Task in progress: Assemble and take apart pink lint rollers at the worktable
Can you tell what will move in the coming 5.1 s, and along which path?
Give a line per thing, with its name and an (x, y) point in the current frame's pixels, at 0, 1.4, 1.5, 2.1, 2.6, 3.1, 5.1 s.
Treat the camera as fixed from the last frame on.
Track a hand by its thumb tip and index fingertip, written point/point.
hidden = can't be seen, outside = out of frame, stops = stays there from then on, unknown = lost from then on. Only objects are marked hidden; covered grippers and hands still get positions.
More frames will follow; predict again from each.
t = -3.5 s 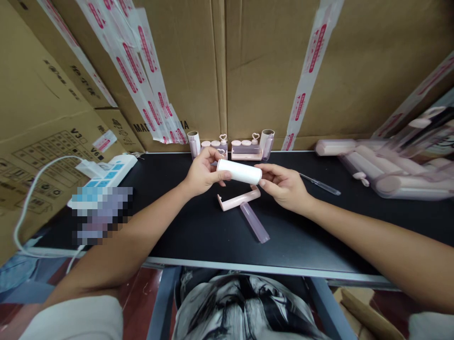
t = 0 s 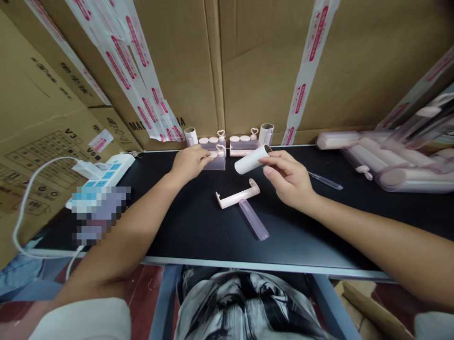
white lint roll: (251, 160) hidden hidden (193, 157) stops
right hand: (265, 169)/(257, 164) (257, 192)/(247, 182) (257, 192)/(247, 182) (256, 191)/(246, 184) stops

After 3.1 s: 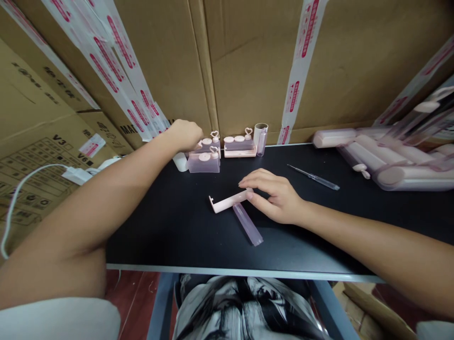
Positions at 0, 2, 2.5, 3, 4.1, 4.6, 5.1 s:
pink roller frame: (230, 200) (230, 200) (230, 200) (230, 200) (234, 197) (230, 211) (231, 209)
small clear-handled screwdriver: (314, 177) (314, 177) (314, 177) (314, 177) (297, 180) (253, 213) (250, 212)
left hand: (199, 148)/(194, 145) (183, 155)/(204, 156) unknown
right hand: (249, 195)/(239, 190) (249, 195)/(239, 191) (249, 191)/(239, 188) (244, 200)/(241, 198) (297, 184)/(301, 187) (261, 218)/(243, 212) (257, 218)/(238, 214)

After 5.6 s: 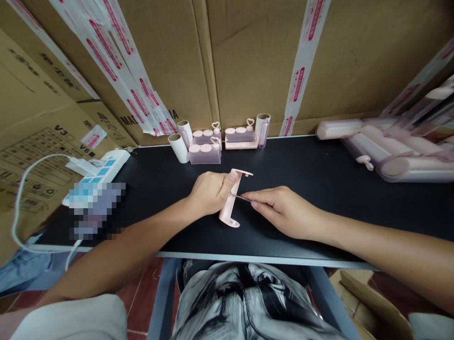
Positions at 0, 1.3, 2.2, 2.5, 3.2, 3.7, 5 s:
pink roller frame: (231, 197) (233, 205) (239, 196) (250, 200) (258, 209) (265, 179) (266, 179)
translucent purple handle: hidden hidden hidden hidden hidden (223, 173) (178, 157)
small clear-handled screwdriver: (248, 199) (252, 206) (257, 199) (264, 201) hidden hidden (301, 214)
left hand: (237, 174)/(228, 196) (239, 200)/(228, 209) (239, 196)/(239, 196) (245, 207)/(248, 203) (253, 216)/(242, 204) (231, 179)/(225, 170) (179, 148)/(172, 147)
right hand: (253, 206)/(236, 203) (252, 210)/(239, 216) (254, 203)/(246, 195) (254, 207)/(262, 217) (252, 215)/(257, 222) (260, 180)/(260, 198) (261, 179)/(258, 188)

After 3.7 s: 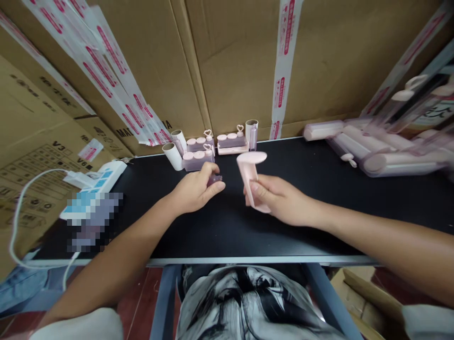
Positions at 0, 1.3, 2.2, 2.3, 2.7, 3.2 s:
pink roller frame: (252, 181) (253, 182) (244, 193) (244, 194) (245, 200) (204, 175)
translucent purple handle: (214, 178) (172, 166) (175, 166) (175, 166) (168, 164) (168, 164)
small clear-handled screwdriver: hidden (272, 216) (272, 219) (274, 218) (264, 212) (267, 204)
left hand: (222, 183)/(216, 175) (173, 156)/(166, 156) (178, 159)/(166, 150) (175, 154)/(163, 146) (240, 207)/(241, 206) (200, 178)/(199, 181)
right hand: (246, 183)/(249, 200) (250, 182)/(250, 191) (251, 200)/(253, 201) (252, 200)/(253, 202) (250, 201)/(249, 206) (254, 189)/(249, 184)

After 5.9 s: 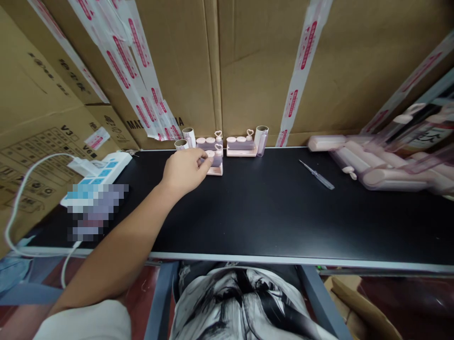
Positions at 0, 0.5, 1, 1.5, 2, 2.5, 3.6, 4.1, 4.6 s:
translucent purple roller cover: hidden (256, 181) (236, 171) (254, 158) (249, 161) (245, 159) stops
pink roller frame with purple handle: hidden (269, 175) (253, 169) (325, 119) (322, 122) (307, 131) (239, 190) (223, 172) (195, 149)
white lint roll: hidden (255, 182) (236, 172) (304, 121) (298, 126) (287, 135) (227, 186) (210, 171) (184, 155)
pink heart-loop handle cap: hidden (337, 129) (320, 155) (409, 121) (420, 117) (399, 119) hidden hidden (274, 150)
left hand: (211, 160)/(207, 162) (257, 208)/(249, 189) (246, 186)/(239, 174) (250, 170)/(243, 150) (245, 170)/(244, 154) (243, 164)/(242, 153) (244, 175)/(235, 165) (227, 154)/(214, 150) (186, 126)/(187, 132)

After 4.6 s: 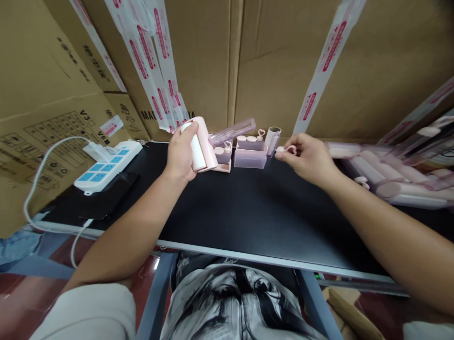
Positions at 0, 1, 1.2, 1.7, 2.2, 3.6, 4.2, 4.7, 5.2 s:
pink roller frame with purple handle: (206, 143) (228, 211) (228, 210) (233, 211) (239, 207) (248, 196) stops
white lint roll: (195, 147) (226, 200) (226, 201) (230, 201) (231, 196) (234, 185) (234, 185) (232, 180) (235, 182)
pink heart-loop handle cap: (286, 151) (262, 150) (262, 150) (262, 150) (262, 150) (262, 150) (262, 150) (262, 150) hidden
round pink end cap: hidden hidden hidden hidden hidden (248, 186) (248, 185) (258, 171) (239, 147)
left hand: (201, 119)/(200, 125) (249, 208)/(240, 202) (249, 207)/(237, 203) (252, 208)/(239, 203) (255, 196)/(243, 193) (250, 198)/(244, 183) (248, 197)/(243, 182) (247, 191)/(239, 180) (249, 193)/(240, 179)
right hand: (275, 156)/(284, 150) (245, 201)/(244, 191) (247, 204)/(247, 193) (250, 201)/(256, 196) (252, 194)/(260, 191) (251, 191)/(244, 183) (251, 192)/(245, 184) (262, 176)/(257, 165) (239, 153)/(241, 153)

